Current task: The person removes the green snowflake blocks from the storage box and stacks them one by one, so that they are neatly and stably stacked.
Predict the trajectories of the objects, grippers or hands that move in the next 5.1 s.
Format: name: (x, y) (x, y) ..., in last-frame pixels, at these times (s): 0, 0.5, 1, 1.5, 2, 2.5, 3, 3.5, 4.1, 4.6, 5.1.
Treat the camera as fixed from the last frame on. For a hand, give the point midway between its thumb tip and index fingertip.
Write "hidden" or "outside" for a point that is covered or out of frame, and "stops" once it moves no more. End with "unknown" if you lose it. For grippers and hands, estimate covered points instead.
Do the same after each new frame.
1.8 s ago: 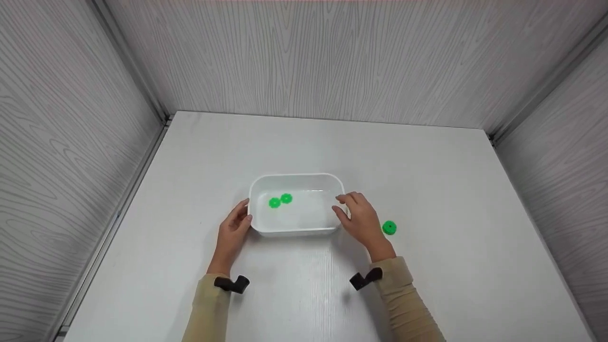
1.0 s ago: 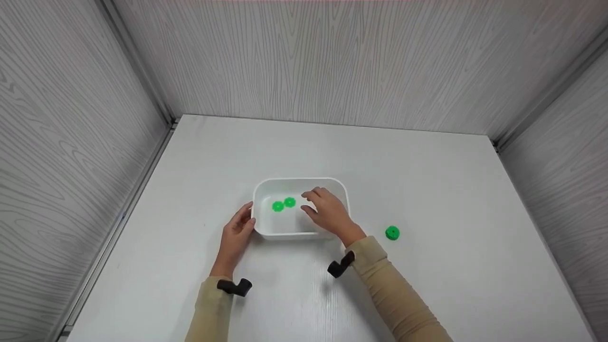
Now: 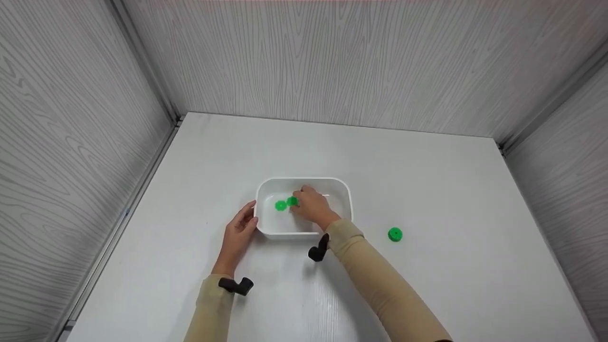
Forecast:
green snowflake block: (292, 201) (292, 202) (293, 204) (294, 201) (304, 202) (319, 207) (340, 214) (363, 220) (393, 227) (398, 232) (398, 232)
right hand: (289, 200) (288, 201) (289, 201) (290, 196) (299, 199) (315, 202) (336, 209) (359, 216) (388, 223) (394, 227) (393, 228)

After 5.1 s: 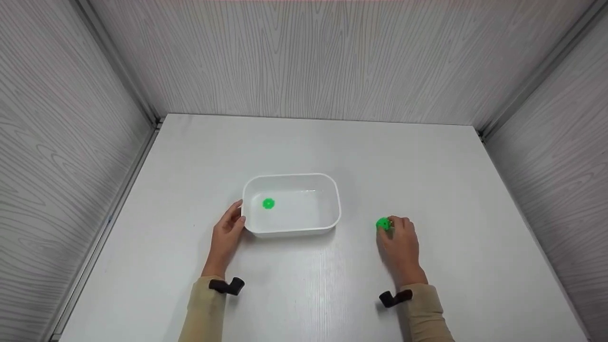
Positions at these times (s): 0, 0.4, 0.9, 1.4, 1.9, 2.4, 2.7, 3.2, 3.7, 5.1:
right hand: (380, 219) (379, 220) (382, 217) (376, 215) (362, 213) (341, 210) (330, 207) (312, 203) (297, 196) (266, 195)

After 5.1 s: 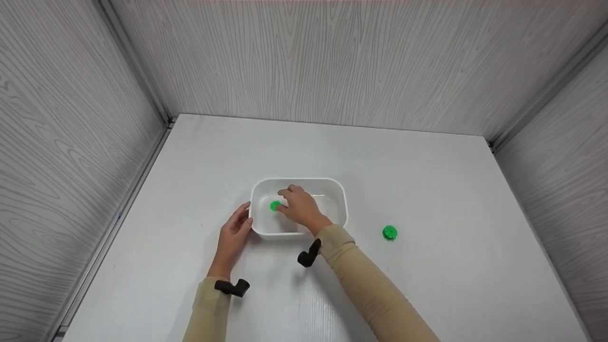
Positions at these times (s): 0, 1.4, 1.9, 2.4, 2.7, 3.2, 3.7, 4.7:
green snowflake block: (275, 205) (275, 206) (277, 206) (280, 208) (282, 207) (287, 208) (294, 209) (314, 210)
right hand: (273, 197) (272, 204) (275, 203) (277, 204) (279, 204) (284, 205) (291, 206) (312, 207)

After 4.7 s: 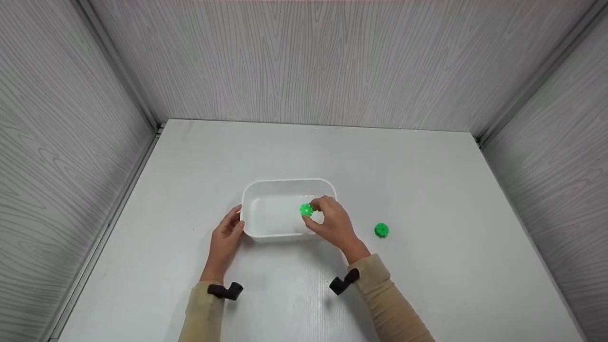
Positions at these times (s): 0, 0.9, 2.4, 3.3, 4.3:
green snowflake block: (306, 210) (340, 219) (383, 228) stops
right hand: (303, 207) (337, 216) (381, 227) stops

